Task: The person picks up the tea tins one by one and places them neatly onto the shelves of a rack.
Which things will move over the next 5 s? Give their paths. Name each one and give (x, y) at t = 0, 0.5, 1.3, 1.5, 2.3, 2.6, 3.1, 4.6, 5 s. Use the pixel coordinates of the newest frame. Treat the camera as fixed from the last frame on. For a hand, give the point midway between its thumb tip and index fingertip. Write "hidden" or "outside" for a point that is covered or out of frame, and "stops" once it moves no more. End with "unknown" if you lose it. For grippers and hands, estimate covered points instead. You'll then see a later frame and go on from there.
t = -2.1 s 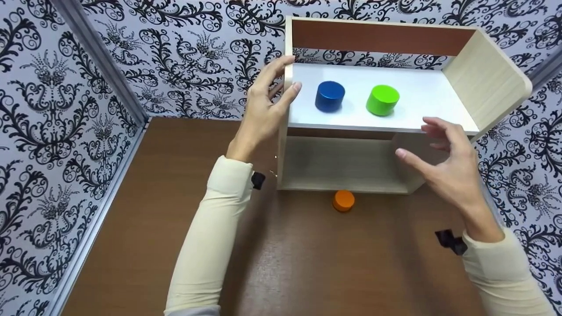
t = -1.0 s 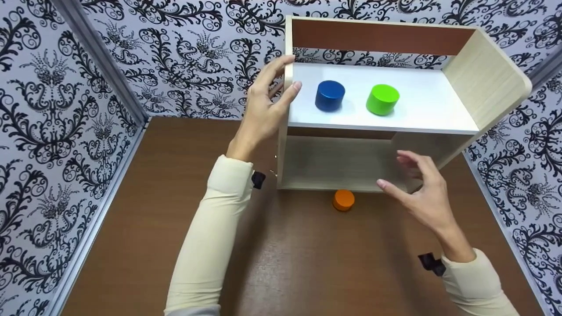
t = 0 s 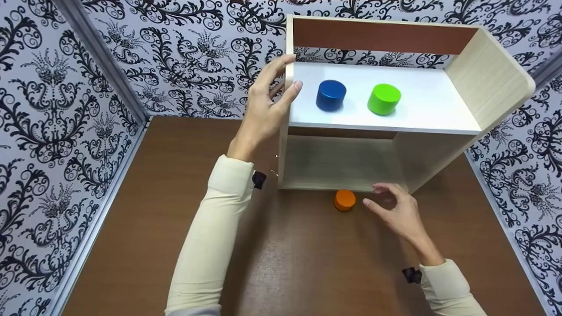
right hand: (370, 197) (363, 205) (356, 212) (355, 210) (345, 203) (342, 201) (341, 201) (346, 205) (352, 204)

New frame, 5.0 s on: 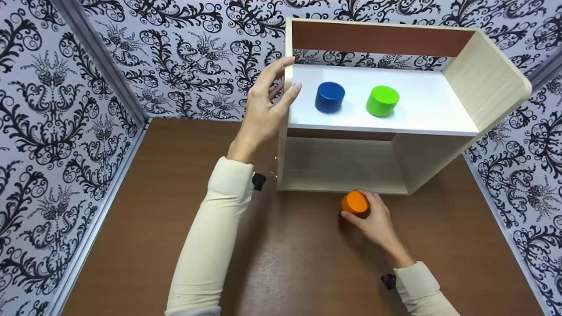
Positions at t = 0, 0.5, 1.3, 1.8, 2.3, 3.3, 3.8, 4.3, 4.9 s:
orange cylindrical tea tin: (354, 204) (360, 197) (376, 183) (391, 171) (403, 161) (436, 126) (442, 110) (438, 101) (433, 100)
right hand: (351, 205) (355, 198) (371, 185) (384, 171) (395, 161) (427, 126) (435, 110) (432, 101) (430, 98)

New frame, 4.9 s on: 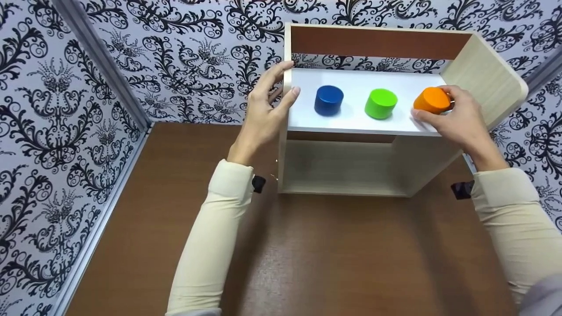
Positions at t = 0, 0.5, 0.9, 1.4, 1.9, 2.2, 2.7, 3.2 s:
right hand: (428, 101) (425, 101) (425, 101) (422, 102) (427, 100) (433, 102) (441, 113) (442, 130)

